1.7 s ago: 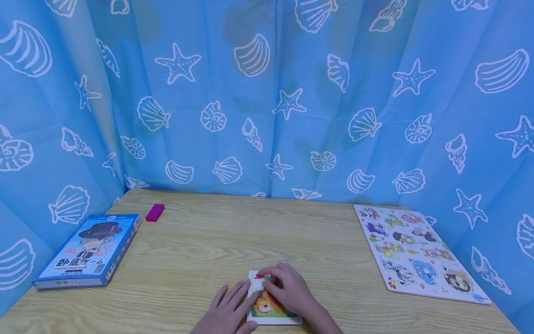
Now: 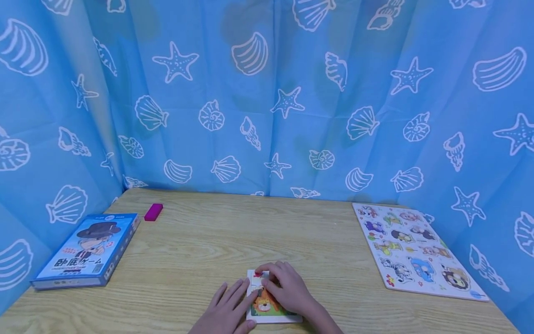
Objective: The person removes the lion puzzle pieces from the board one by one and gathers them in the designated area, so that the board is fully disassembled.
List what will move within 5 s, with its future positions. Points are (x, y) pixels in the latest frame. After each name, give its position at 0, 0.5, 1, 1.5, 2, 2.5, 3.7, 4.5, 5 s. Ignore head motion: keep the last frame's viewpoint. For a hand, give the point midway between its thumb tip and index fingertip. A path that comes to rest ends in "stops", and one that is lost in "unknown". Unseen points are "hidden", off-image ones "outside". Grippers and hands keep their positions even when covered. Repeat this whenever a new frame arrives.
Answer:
white puzzle piece with pink figure: (257, 277) (257, 277) (258, 276) (259, 277) (263, 273) (310, 274) (319, 284) stops
right hand: (263, 272) (263, 269) (265, 267) (266, 268) (270, 265) (313, 264) (323, 274) stops

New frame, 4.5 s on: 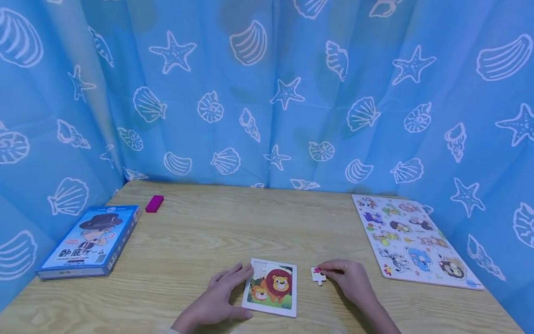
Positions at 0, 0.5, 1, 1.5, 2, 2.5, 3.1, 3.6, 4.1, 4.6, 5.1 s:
right hand: (322, 265) (322, 265) (322, 265) (322, 262) (291, 256) (267, 263) stops

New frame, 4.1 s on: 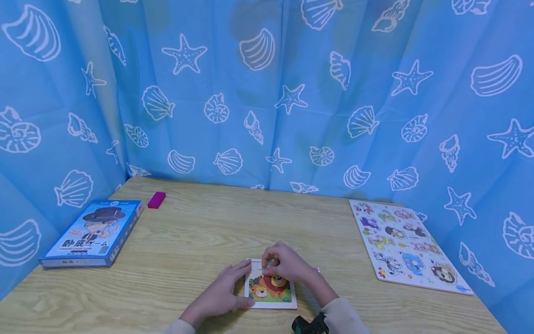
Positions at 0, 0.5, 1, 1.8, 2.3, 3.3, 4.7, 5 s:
white puzzle piece with red mane patch: (269, 266) (269, 266) (268, 265) (268, 265) (269, 265) (268, 264) (284, 249) (304, 249)
right hand: (267, 264) (265, 262) (267, 261) (266, 261) (267, 259) (266, 259) (282, 245) (302, 243)

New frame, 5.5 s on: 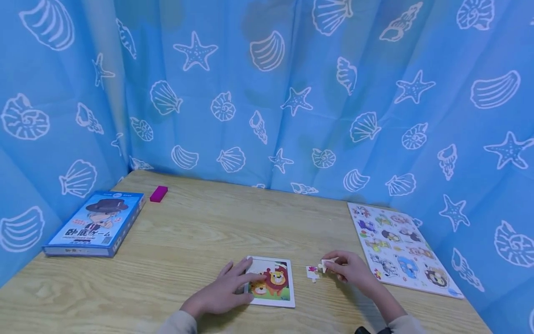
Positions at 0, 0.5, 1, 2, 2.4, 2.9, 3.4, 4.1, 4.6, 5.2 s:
right hand: (324, 256) (333, 265) (336, 265) (335, 268) (336, 263) (317, 252) (280, 263) (281, 269) (280, 267) (280, 262)

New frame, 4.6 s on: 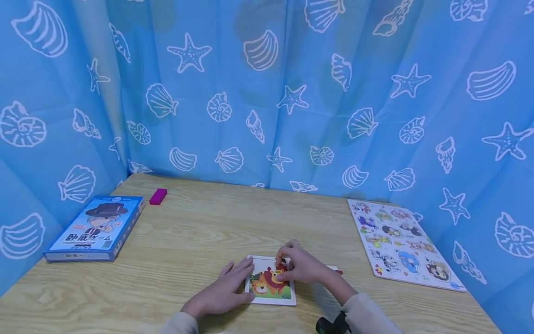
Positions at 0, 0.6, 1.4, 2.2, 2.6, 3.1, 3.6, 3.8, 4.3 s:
puzzle piece with mane and green leaf: (282, 265) (283, 263) (312, 256) (362, 272) (355, 275) (352, 273) stops
right hand: (280, 266) (280, 261) (310, 245) (359, 262) (352, 265) (350, 263) (350, 259) (345, 252) (296, 249)

